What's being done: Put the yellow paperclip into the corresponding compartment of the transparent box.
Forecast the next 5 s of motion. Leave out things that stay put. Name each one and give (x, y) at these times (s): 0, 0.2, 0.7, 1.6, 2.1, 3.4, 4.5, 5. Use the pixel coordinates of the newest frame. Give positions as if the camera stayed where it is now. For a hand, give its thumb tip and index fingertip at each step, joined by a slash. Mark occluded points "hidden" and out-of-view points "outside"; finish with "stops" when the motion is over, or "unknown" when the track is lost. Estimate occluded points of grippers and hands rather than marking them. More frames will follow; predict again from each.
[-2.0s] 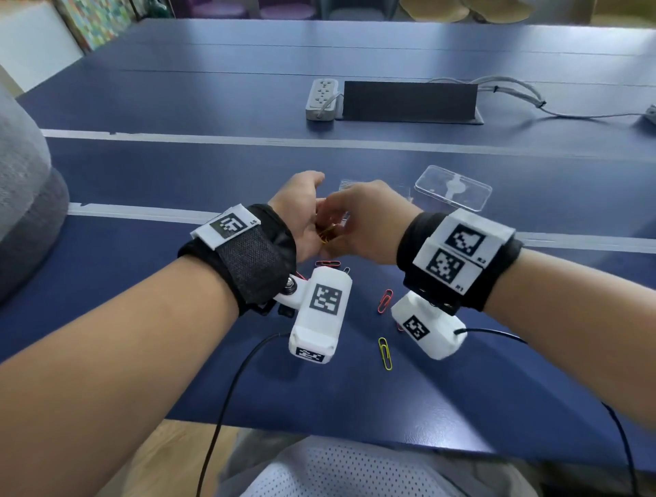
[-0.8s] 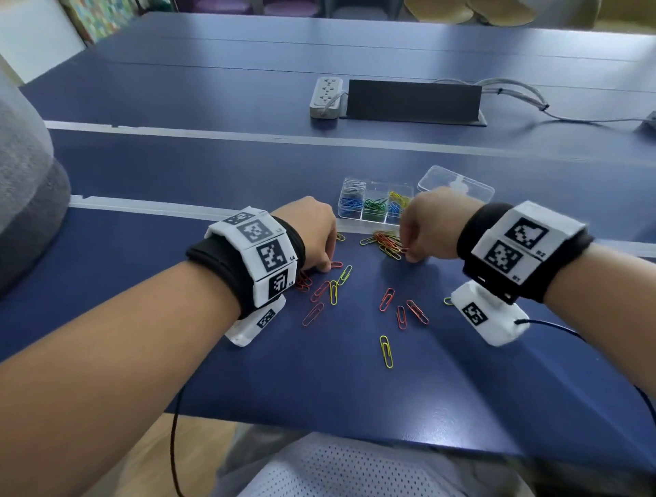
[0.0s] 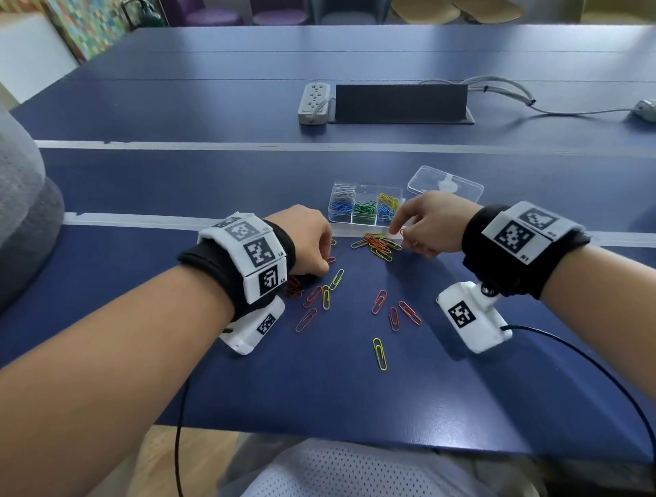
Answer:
red paperclip: (324, 264) (324, 264) (324, 264) (324, 264) hidden hidden (340, 272) hidden
left hand: (327, 264)/(326, 259) (329, 234)/(335, 226) (321, 241)/(333, 238) (331, 260)/(330, 253) (339, 271)/(336, 268) (323, 295)/(341, 282) (325, 229)/(323, 224) (390, 184)/(392, 186)
right hand: (415, 231)/(393, 239) (406, 234)/(387, 240) (393, 236)/(396, 243) (371, 241)/(363, 237) (369, 229)/(352, 233) (323, 253)/(332, 254) (341, 273)/(362, 273) (357, 262)/(368, 267)

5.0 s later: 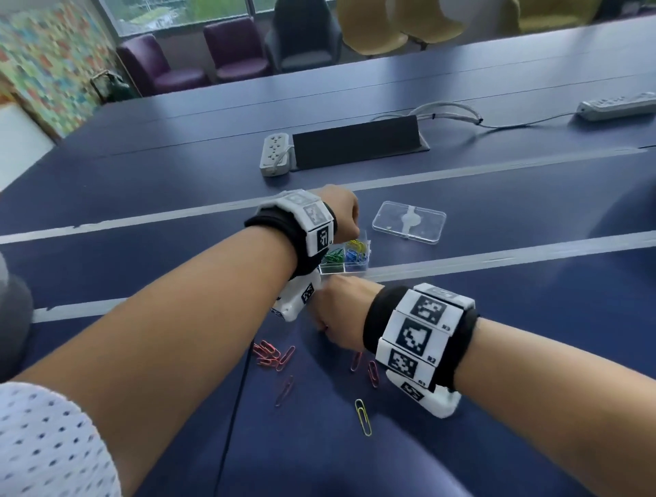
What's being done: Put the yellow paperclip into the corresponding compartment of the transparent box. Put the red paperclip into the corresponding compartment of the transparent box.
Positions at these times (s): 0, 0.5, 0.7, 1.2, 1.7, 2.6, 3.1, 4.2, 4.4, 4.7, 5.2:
small bunch of red paperclips: (266, 355) (266, 355) (266, 355) (266, 355) (266, 355) (236, 376) (236, 378) (248, 373) (251, 372) (256, 370) hidden
left hand: (352, 231)/(355, 232) (359, 229)/(376, 229) (356, 232)/(365, 229) (293, 317)/(295, 312) (264, 349)/(277, 329) (264, 359)/(259, 355) (256, 348)/(274, 343) (252, 366)/(246, 370) (245, 362)/(252, 358) (264, 344)/(260, 353) (287, 359)/(283, 351)
right hand: (329, 317)/(339, 324) (324, 311)/(318, 312) (334, 318)/(328, 322) (329, 232)/(320, 230) (331, 230)/(316, 230) (301, 333)/(292, 332) (337, 296)/(339, 287) (348, 311)/(340, 309) (359, 296)/(350, 304) (358, 287)/(361, 298) (352, 310)/(344, 310)

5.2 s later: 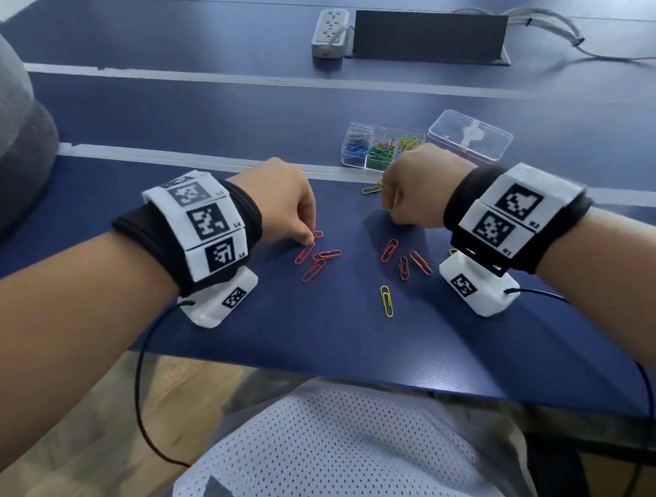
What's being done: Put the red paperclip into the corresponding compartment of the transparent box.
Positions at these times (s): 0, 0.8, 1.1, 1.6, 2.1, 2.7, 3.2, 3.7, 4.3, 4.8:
red paperclip: (313, 271) (313, 271) (313, 271) (313, 271) (313, 271) (313, 271) hidden hidden (331, 222) hidden
red paperclip: (327, 255) (327, 255) (327, 255) (327, 255) (327, 255) (327, 255) (330, 257) (330, 258) (327, 208) hidden
left hand: (318, 238)/(315, 230) (316, 244)/(306, 235) (296, 227)/(308, 228) (363, 123)/(383, 121) (391, 126)/(409, 126) (368, 206)/(364, 204) (329, 257)/(329, 251) (319, 257)/(331, 254) (313, 207)/(330, 207) (363, 283)/(364, 265)
right hand: (393, 205)/(383, 206) (426, 167)/(406, 175) (426, 121)/(412, 119) (417, 115)/(394, 117) (464, 144)/(446, 145) (411, 224)/(391, 224) (391, 228)/(375, 221) (454, 250)/(438, 247) (398, 273)/(389, 286) (387, 302)/(375, 305)

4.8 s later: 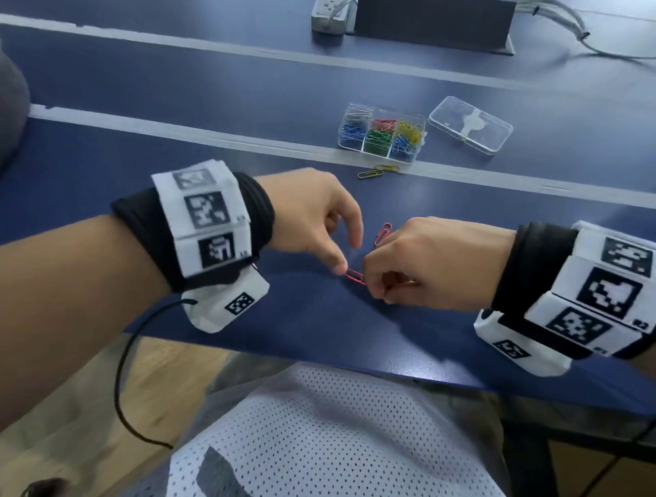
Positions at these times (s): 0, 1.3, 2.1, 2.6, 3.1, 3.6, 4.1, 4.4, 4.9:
yellow paperclip: (370, 174) (370, 174) (392, 169) (448, 98) hidden hidden hidden hidden hidden
red paperclip: (383, 235) (383, 235) (383, 235) (383, 235) (387, 232) (404, 229) (411, 206) (414, 205) hidden
left hand: (354, 270)/(356, 251) (329, 253)/(339, 254) (329, 239)/(331, 239) (390, 197)/(384, 205) (380, 224)/(382, 221) (395, 230)/(394, 212) (388, 214)/(398, 223) (419, 236)/(398, 222) (403, 240)/(399, 234)
right hand: (378, 290)/(365, 292) (377, 173)/(369, 170) (392, 169)/(410, 160) (461, 139)/(453, 117) (403, 133)/(395, 124) (392, 165)/(376, 170) (395, 170)/(390, 170) (403, 165)/(393, 173) (405, 122)/(421, 154)

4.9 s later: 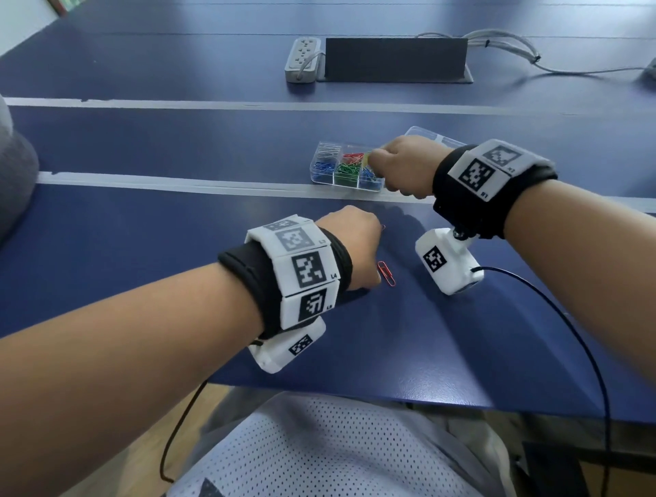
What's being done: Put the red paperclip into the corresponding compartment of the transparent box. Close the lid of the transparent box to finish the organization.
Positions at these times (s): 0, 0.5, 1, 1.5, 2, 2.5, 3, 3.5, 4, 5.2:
transparent plastic lid: (437, 140) (437, 140) (437, 140) (437, 140) (437, 140) (437, 140) (437, 140) (437, 140) (437, 140) (366, 135)
red paperclip: (386, 273) (384, 257) (382, 242) (380, 229) (388, 234) hidden hidden hidden hidden hidden
left hand: (375, 264)/(370, 259) (397, 264)/(396, 258) (376, 252)/(379, 257) (379, 220)/(372, 213) (385, 226)/(385, 219) (365, 221)/(380, 215) (367, 140)/(376, 129) (359, 142)/(368, 143) (347, 160)/(360, 148) (322, 191)/(324, 146)
right hand: (366, 156)/(385, 184) (367, 172)/(365, 195) (389, 143)/(368, 157) (363, 148)/(364, 141) (367, 128)/(354, 137) (396, 125)/(374, 131) (429, 194)/(426, 179) (428, 193)/(430, 182) (427, 192)/(430, 179) (382, 165)/(374, 122)

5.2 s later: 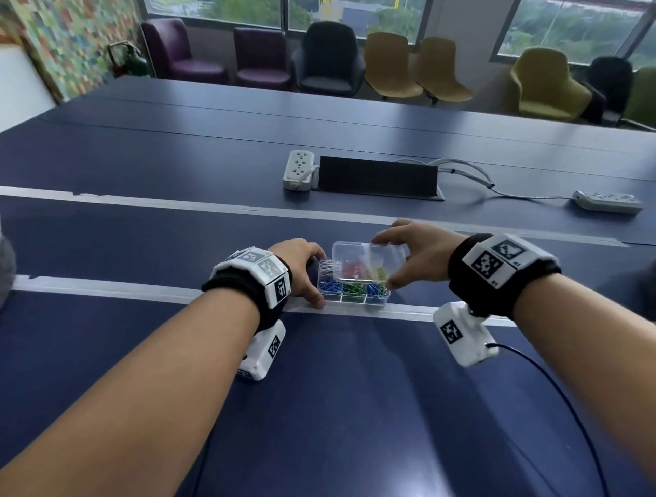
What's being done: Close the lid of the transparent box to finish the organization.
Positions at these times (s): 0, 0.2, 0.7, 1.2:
transparent plastic lid: (369, 261) (350, 275) stops
right hand: (383, 286)/(371, 243) (366, 298)/(354, 255) (361, 295)/(353, 257) (361, 300)/(353, 251)

